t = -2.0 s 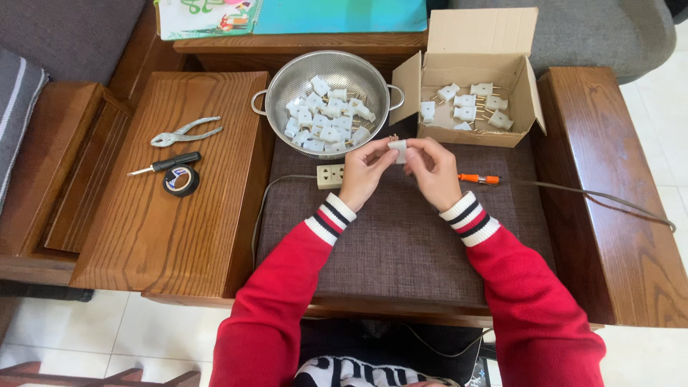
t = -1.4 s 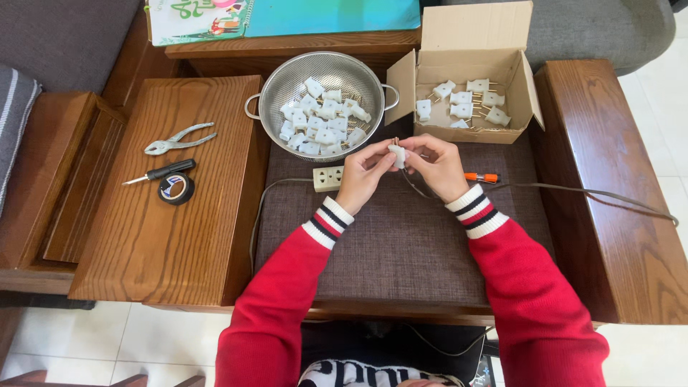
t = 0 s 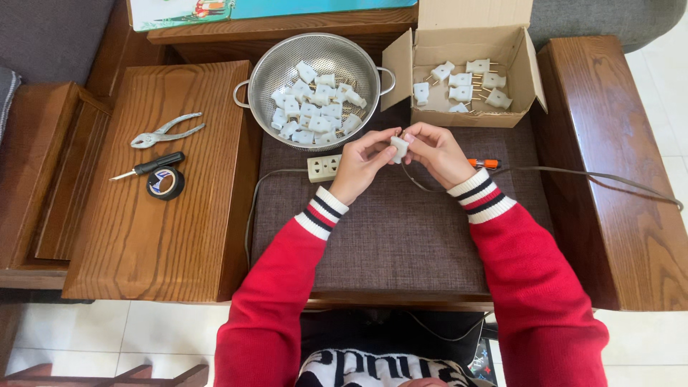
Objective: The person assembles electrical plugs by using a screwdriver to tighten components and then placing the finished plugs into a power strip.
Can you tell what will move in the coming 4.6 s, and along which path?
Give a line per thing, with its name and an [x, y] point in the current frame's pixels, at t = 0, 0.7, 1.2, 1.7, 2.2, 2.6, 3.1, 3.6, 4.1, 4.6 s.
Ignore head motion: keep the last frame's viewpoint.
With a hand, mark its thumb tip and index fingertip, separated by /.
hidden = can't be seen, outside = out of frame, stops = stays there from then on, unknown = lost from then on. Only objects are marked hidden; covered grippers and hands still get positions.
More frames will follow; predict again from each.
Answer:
white plastic plug shell half: [398, 148] [396, 142] [397, 140] [393, 150] [393, 154] [394, 158] [401, 135] [390, 133] [390, 134] [368, 119]
left hand: [398, 148]/[398, 128] [391, 144]/[391, 125] [391, 146]/[392, 123] [388, 141]/[391, 134] [385, 138]/[389, 134] [389, 142]/[393, 138] [393, 145]/[390, 129] [395, 144]/[390, 128] [393, 142]/[390, 130] [371, 127]/[367, 115]
right hand: [404, 137]/[399, 137] [407, 131]/[403, 130] [399, 143]/[402, 129] [393, 151]/[396, 138] [397, 154]/[397, 143] [398, 157]/[397, 147] [402, 138]/[407, 125] [400, 142]/[391, 132] [396, 142]/[400, 138] [397, 144]/[385, 154]

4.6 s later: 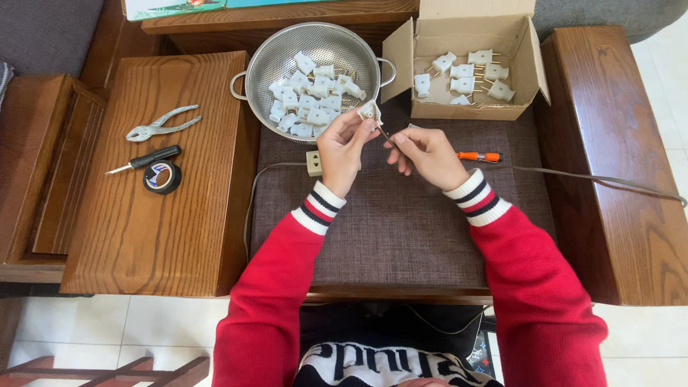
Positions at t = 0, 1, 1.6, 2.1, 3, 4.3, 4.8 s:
white plastic plug shell half: [369, 112] [382, 120] [360, 109] [367, 113] [391, 134] [397, 140] [407, 130]
grey power cord with brass pins: [527, 169] [528, 163] [524, 171] [523, 177] [531, 192] [532, 180] [533, 185]
left hand: [371, 120]/[368, 107] [383, 128]/[375, 109] [358, 116]/[347, 97] [368, 118]/[357, 100] [395, 142]/[392, 112] [392, 135]/[395, 124] [387, 132]/[392, 124]
right hand: [398, 138]/[386, 147] [397, 135]/[396, 136] [391, 146]/[389, 139] [390, 150]/[390, 141] [405, 124]/[401, 112] [400, 131]/[397, 121] [421, 119]/[412, 114]

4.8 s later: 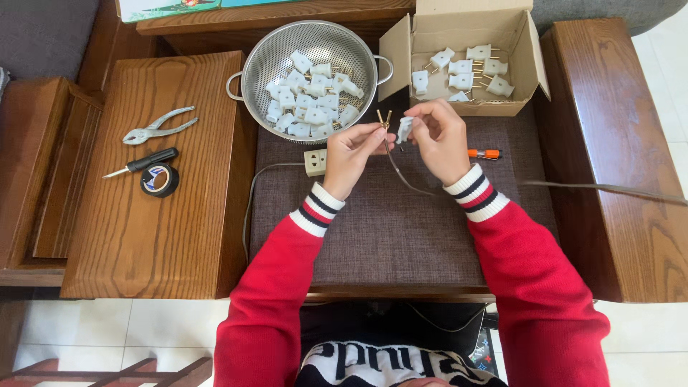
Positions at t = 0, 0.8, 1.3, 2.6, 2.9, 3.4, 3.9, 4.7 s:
white plastic plug shell half: [404, 129] [394, 130] [386, 136] [395, 142] stops
grey power cord with brass pins: [532, 183] [531, 177] stops
right hand: [418, 117]/[409, 112] [401, 126]/[405, 112] [389, 135]/[391, 118] [393, 148]/[389, 121] [393, 144]/[391, 127] [398, 135]/[395, 129] [404, 132]/[397, 130] [398, 136]/[393, 119]

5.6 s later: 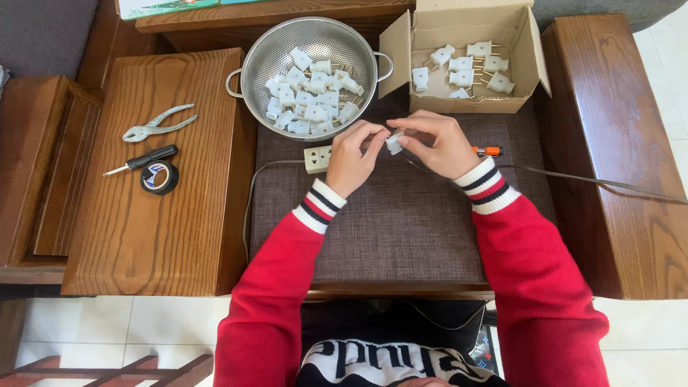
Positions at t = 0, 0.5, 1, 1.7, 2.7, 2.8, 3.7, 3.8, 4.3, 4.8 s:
white plastic plug shell half: [394, 143] [394, 142] [395, 136] [395, 138] [395, 139] [395, 140] [392, 137] [389, 131] [388, 129] [392, 123]
grey power cord with brass pins: [532, 169] [533, 169] [534, 168] [533, 171] [534, 175] [534, 175] [533, 172] [533, 170] [534, 166] [536, 153]
left hand: [384, 131]/[388, 136] [387, 133]/[390, 132] [393, 138]/[391, 128] [392, 136]/[392, 122] [393, 138]/[392, 125] [394, 138]/[392, 126] [395, 138]/[392, 125] [390, 131]/[387, 120] [385, 130]/[382, 119] [395, 136]/[390, 107]

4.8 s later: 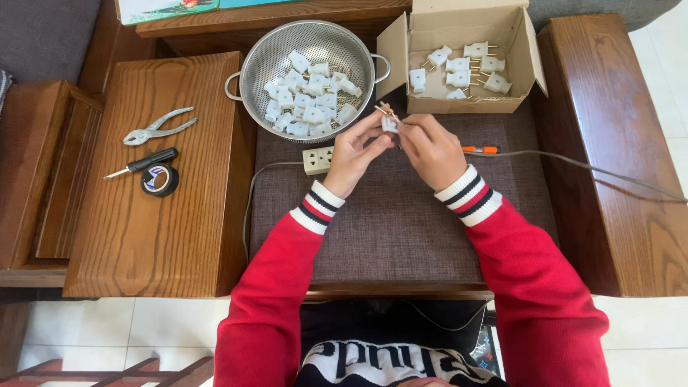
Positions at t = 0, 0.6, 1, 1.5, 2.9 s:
white plastic plug shell half: [389, 124] [380, 123] [378, 122] [378, 124] [406, 176]
grey power cord with brass pins: [532, 152] [531, 159] [530, 158] [529, 156] [506, 145]
left hand: [392, 136]/[388, 108] [372, 123]/[371, 104] [374, 123]/[371, 102] [376, 130]/[370, 107] [317, 101]/[325, 109]

